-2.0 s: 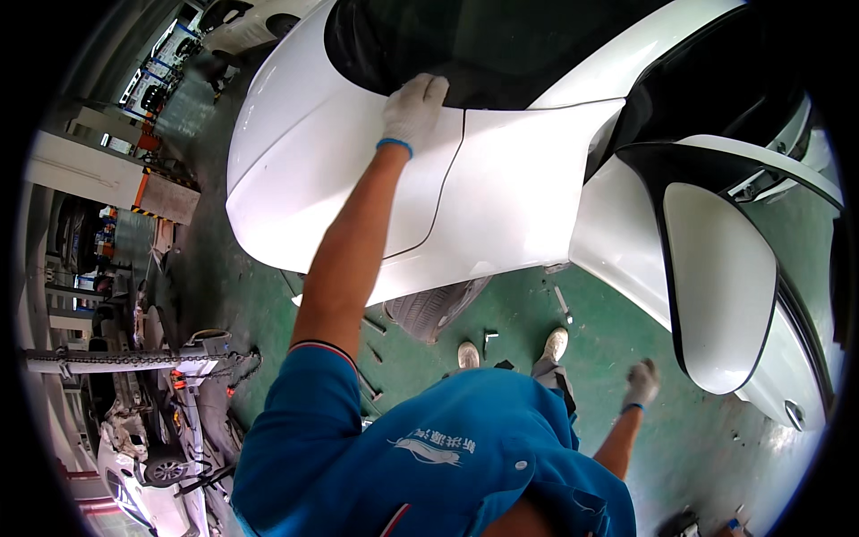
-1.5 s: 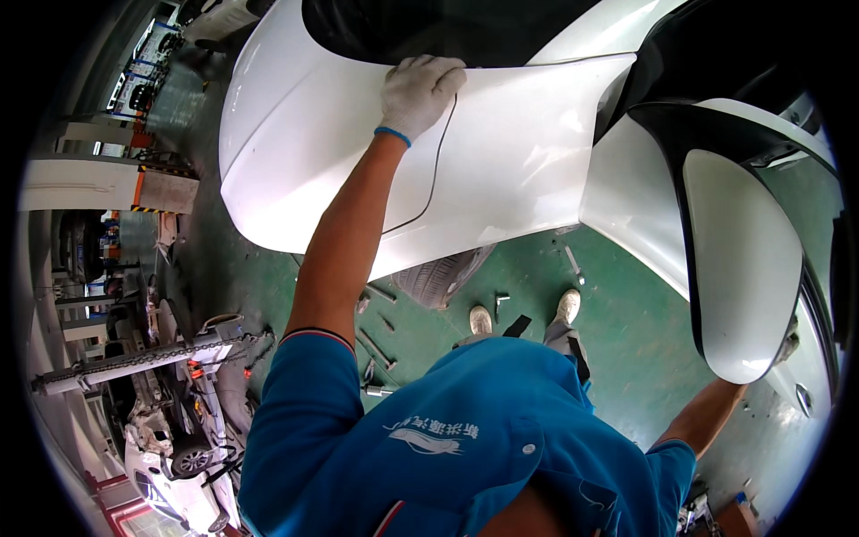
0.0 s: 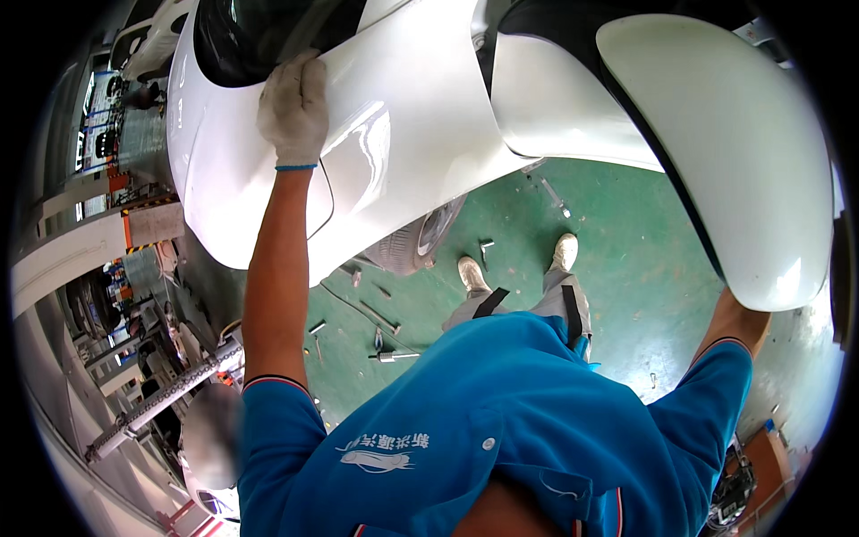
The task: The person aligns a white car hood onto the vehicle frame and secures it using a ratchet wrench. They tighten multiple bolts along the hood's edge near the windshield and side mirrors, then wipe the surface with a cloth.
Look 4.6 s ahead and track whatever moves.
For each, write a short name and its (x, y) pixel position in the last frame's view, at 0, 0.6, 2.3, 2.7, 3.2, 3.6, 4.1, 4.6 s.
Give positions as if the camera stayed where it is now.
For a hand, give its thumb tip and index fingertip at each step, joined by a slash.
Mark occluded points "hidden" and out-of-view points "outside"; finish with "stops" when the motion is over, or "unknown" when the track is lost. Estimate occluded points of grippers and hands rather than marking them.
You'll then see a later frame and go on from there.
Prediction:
white car door with side mirror: (658, 134) (626, 70) (653, 100) stops
left hand: (313, 61)/(313, 54) (315, 61)/(309, 56) (313, 57)/(308, 47) (310, 56)/(302, 41) (432, 335)/(429, 335) (451, 315)/(449, 305) (438, 383)/(437, 387) (475, 355)/(475, 347)
right hand: (771, 214)/(776, 221) (688, 104)/(690, 102) (467, 140)/(459, 169) (482, 198)/(489, 201) (633, 315)/(630, 320) (567, 252)/(564, 251) (543, 311)/(545, 307) (580, 301)/(583, 300)

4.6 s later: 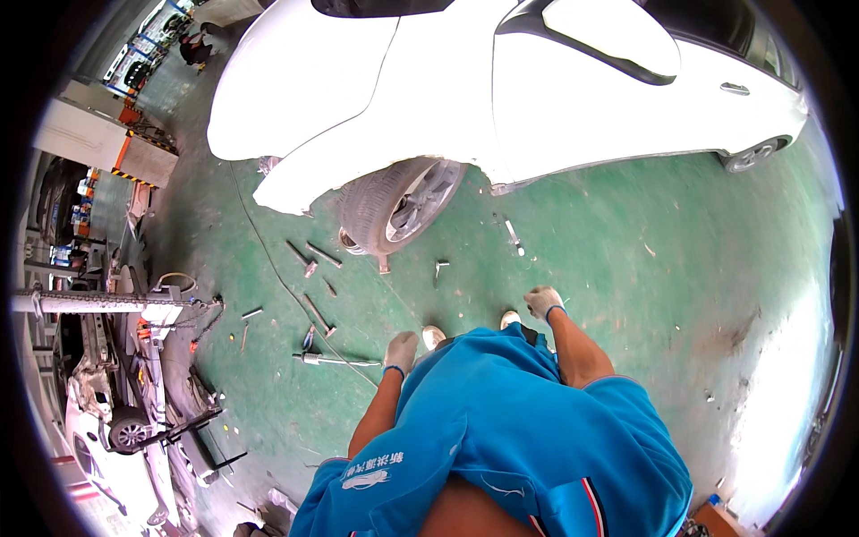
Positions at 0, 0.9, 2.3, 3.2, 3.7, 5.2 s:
left hand: (411, 338)/(412, 335) (421, 380)/(425, 384) (333, 363)/(338, 364) (290, 304)/(296, 307) (282, 174)/(287, 174) (266, 156)/(278, 161)
right hand: (525, 298)/(527, 301) (531, 308)/(531, 308) (279, 156)/(297, 156) (344, 243)/(354, 247) (370, 271)/(375, 280) (282, 173)/(296, 175)

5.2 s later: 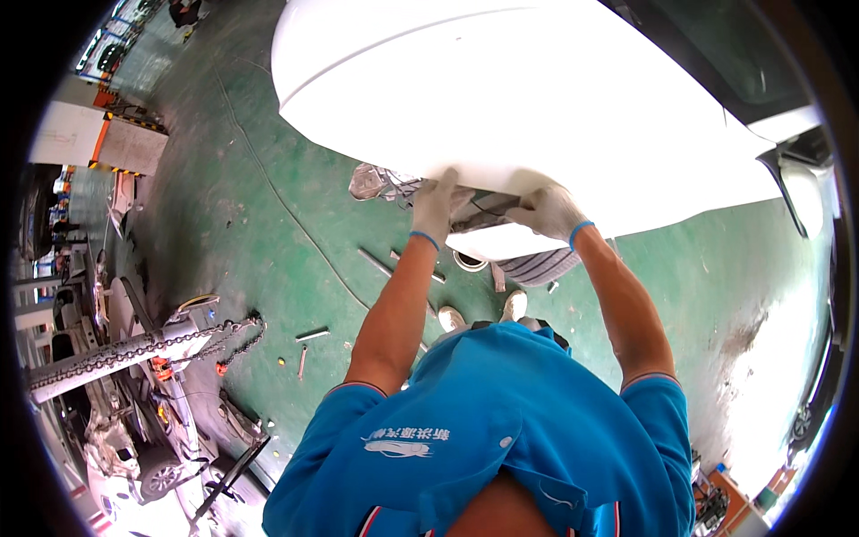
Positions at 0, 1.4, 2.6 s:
left hand: (449, 169)/(460, 178) (410, 291)/(414, 291) (253, 301)/(261, 300)
right hand: (512, 215)/(527, 219) (495, 192)/(511, 201) (375, 184)/(376, 191)

